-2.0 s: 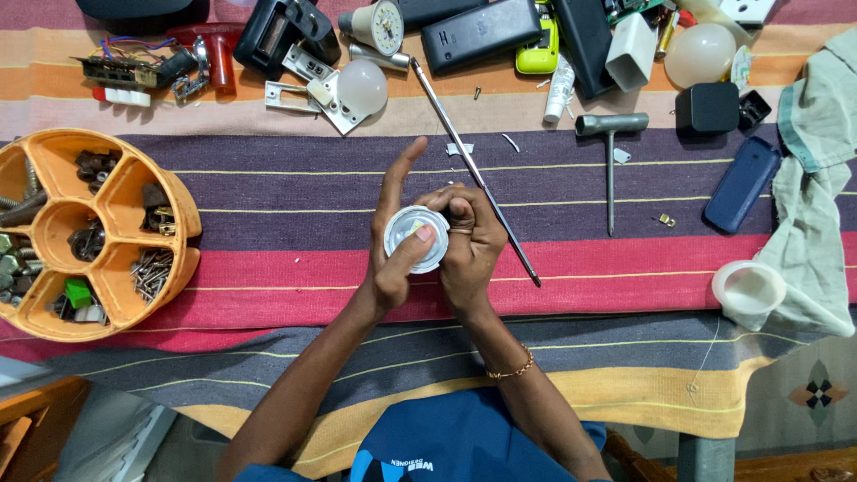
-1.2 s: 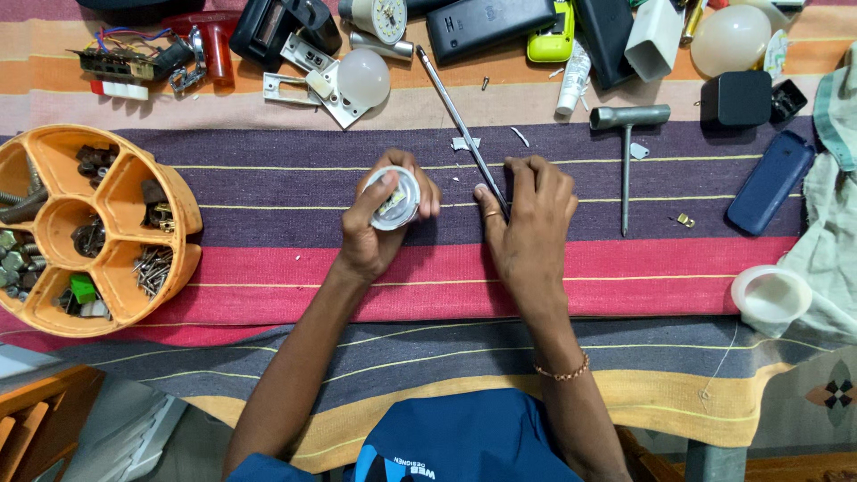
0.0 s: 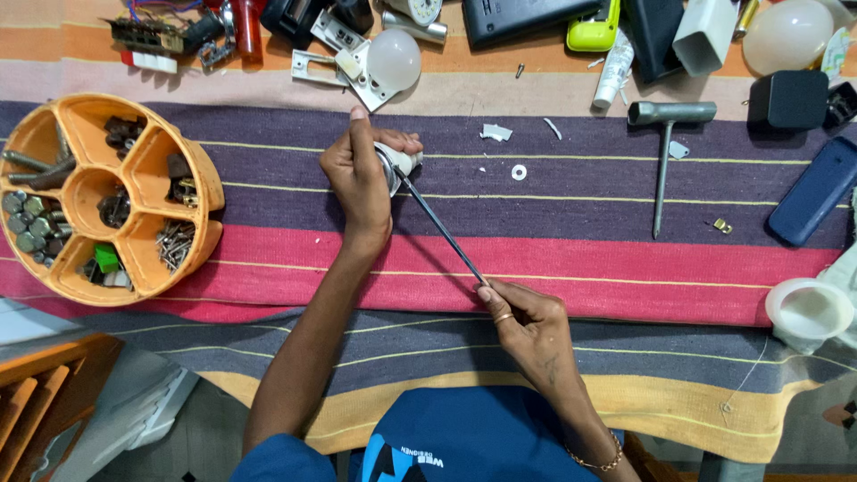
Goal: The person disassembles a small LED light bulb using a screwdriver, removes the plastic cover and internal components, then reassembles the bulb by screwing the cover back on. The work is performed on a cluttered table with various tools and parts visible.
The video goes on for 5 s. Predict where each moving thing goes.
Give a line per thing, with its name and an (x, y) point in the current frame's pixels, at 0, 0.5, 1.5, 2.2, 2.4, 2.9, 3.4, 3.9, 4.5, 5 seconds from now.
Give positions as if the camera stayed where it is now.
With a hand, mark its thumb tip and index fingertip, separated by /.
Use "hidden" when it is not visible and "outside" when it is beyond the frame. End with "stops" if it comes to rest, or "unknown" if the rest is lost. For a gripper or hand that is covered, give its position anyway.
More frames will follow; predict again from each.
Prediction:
white LED bulb body: (396, 166) (394, 166) (396, 174) (429, 209) (445, 207) (433, 182) (429, 166) (425, 172) (433, 183) (455, 163)
long steel screwdriver shaft: (469, 265) (465, 264) (476, 266) (518, 243) (534, 210) (554, 215) (591, 180) (579, 159) stops
broken white plastic shard: hidden hidden hidden hidden (464, 195) (444, 151) (393, 153) (390, 150) (398, 142) (405, 135)
left hand: (356, 114)/(400, 149) (350, 116)/(397, 152) (367, 123)/(404, 157) (440, 173)/(442, 193) (448, 164)/(462, 197) (459, 199)/(439, 154) (425, 163)/(428, 149) (411, 148)/(431, 141) (405, 164)/(416, 131) (448, 202)/(445, 135)
right hand: (483, 297)/(481, 283) (479, 298)/(475, 288) (486, 292)/(479, 285) (535, 265)/(521, 256) (550, 247)/(538, 247) (561, 237)/(565, 225) (592, 188)/(600, 182) (411, 208)/(430, 154) (425, 218)/(434, 164) (460, 193)/(472, 151)

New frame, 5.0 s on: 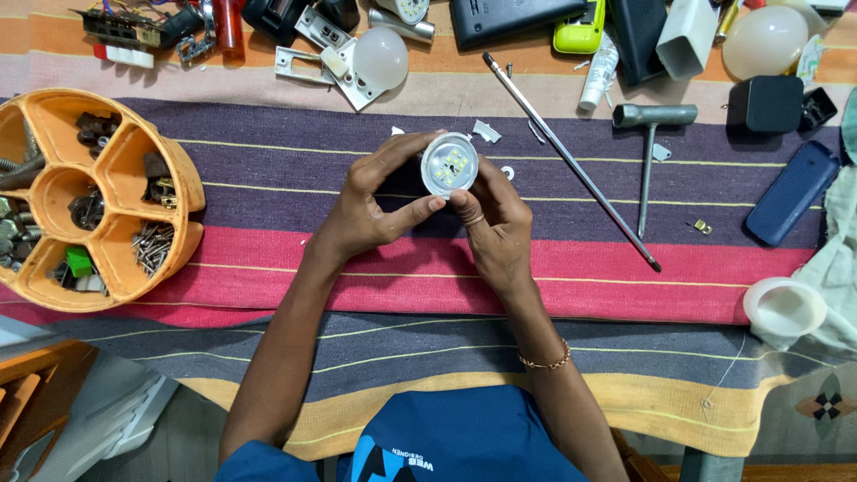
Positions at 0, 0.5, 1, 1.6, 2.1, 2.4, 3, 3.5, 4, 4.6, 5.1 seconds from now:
white LED bulb body: (449, 165) (434, 171) (434, 183) (415, 174) (394, 178) (394, 181) (439, 188) (462, 202) (471, 208) (470, 212) (468, 216)
long steel screwdriver shaft: (572, 162) (572, 162) (572, 162) (572, 162) (571, 174) (567, 226) (712, 219) (734, 264) (737, 273) (643, 297) (650, 296)
left hand: (442, 204)/(439, 137) (404, 175)/(437, 153) (434, 216)/(451, 162) (429, 209)/(428, 152) (434, 197)/(413, 172) (426, 197)/(408, 180) (471, 213)/(455, 169) (481, 224)/(468, 195) (479, 232)/(471, 200) (473, 237)/(475, 207) (477, 241)/(476, 210)
right hand: (454, 196)/(465, 153) (440, 209)/(470, 166) (431, 220)/(452, 173) (535, 195)/(567, 156) (578, 198)/(588, 181) (576, 254)/(558, 215) (832, 241)/(771, 223) outside/(787, 347) (832, 385)/(746, 352) outside/(782, 414) outside/(776, 416)

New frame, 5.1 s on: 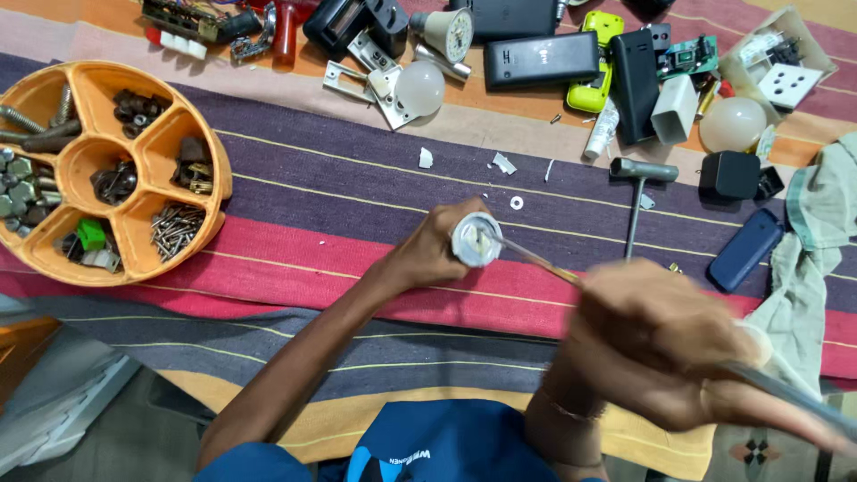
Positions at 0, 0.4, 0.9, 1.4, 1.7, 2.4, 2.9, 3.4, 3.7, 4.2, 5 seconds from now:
white LED bulb body: (477, 240) (479, 244) (477, 241) (476, 242) (471, 247) (503, 256) (514, 266) (514, 267) (513, 268) (517, 269) (513, 255)
long steel screwdriver shaft: (643, 311) (640, 323) (624, 293) (617, 289) (614, 289) (634, 291) (684, 326) (732, 366) (677, 348) (721, 371) (623, 337)
left hand: (482, 262)/(485, 234) (482, 269)/(485, 237) (485, 266)/(488, 242) (496, 270)/(492, 236) (483, 275)/(486, 246) (526, 282)/(525, 243) (515, 286)/(528, 259) stops
right hand: (820, 442)/(736, 407) (856, 473)/(752, 419) (852, 415)/(709, 357) (842, 399)/(685, 343) (856, 390)/(696, 347) outside/(736, 354) (796, 409)/(757, 389) (776, 432)/(732, 409) (846, 467)/(791, 438) outside/(811, 452) (768, 447)/(716, 425)

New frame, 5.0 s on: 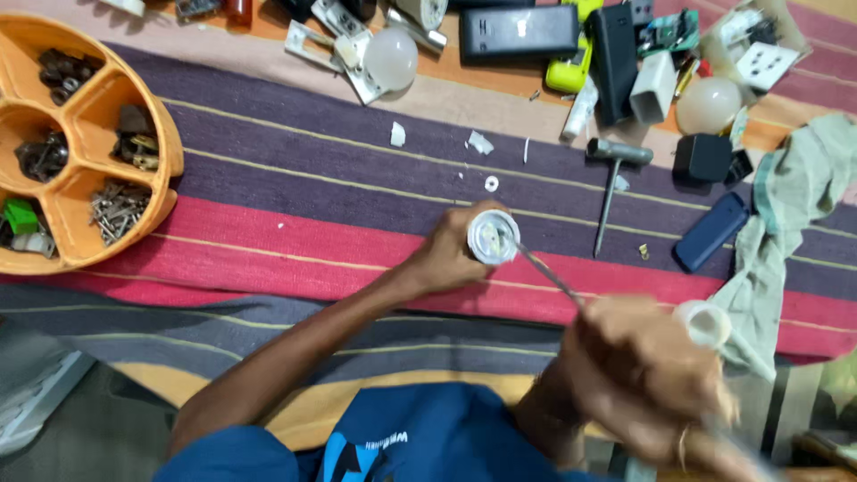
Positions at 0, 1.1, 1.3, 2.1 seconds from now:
white LED bulb body: (493, 237) (474, 222) (474, 224) (480, 235)
long steel screwdriver shaft: (603, 325) (589, 180) stops
left hand: (496, 275)/(511, 247) (506, 257)/(491, 227) (505, 252)/(492, 223) (492, 274)/(491, 231)
right hand: (732, 428)/(685, 409) (584, 188)/(573, 198) (558, 204)/(557, 211) (482, 266)/(491, 237)

